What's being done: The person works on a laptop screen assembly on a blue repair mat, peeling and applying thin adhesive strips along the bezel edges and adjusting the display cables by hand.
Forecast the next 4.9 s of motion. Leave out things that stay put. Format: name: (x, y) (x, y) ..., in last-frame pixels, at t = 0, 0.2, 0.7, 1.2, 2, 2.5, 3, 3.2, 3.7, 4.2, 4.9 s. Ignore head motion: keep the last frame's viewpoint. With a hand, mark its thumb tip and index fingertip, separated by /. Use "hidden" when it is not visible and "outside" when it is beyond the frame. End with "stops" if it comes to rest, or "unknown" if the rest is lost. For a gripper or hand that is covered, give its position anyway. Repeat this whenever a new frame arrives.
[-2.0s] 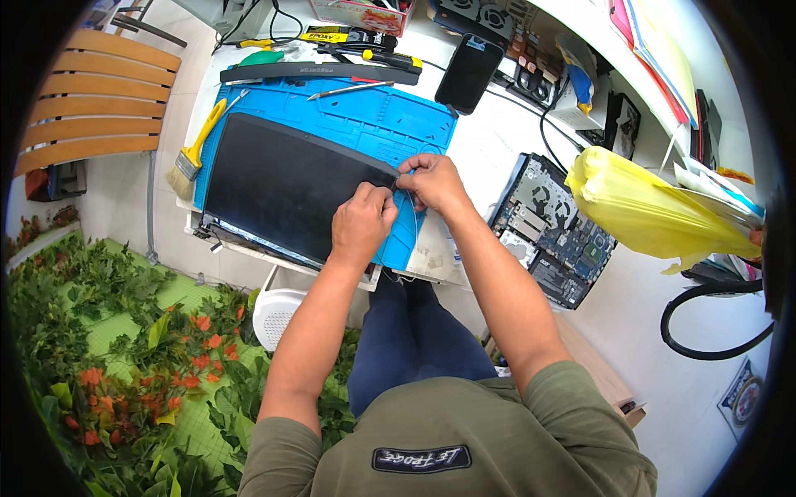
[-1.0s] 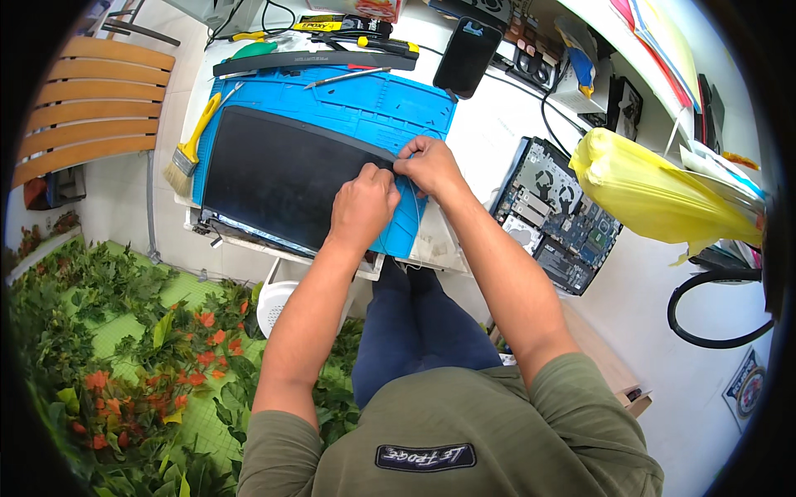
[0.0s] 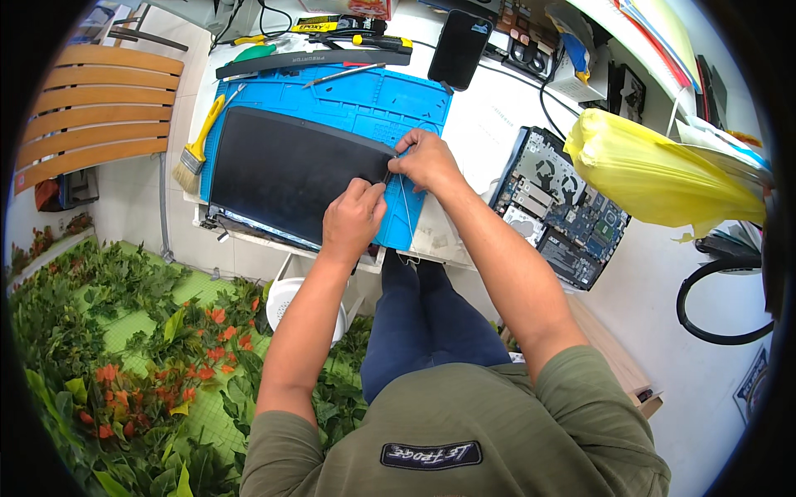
long black laptop hinge cover: (312, 57) (312, 57) (312, 57) (312, 57) (312, 57) (312, 57) (312, 57) (312, 57) (333, 68) stops
left hand: (381, 197)/(382, 186) (381, 196)/(383, 185) (377, 214)/(380, 200) (376, 213)/(379, 202) (370, 212)/(370, 204) (232, 109)/(233, 98) (296, 46)/(301, 40) (313, 49)/(312, 41) (315, 45)/(312, 42) outside outside
right hand: (390, 166)/(402, 155) (389, 172)/(401, 156) (391, 177)/(401, 157) (395, 168)/(400, 155) (397, 163)/(406, 154) (407, 167)/(416, 158) (402, 174)/(411, 161) stops

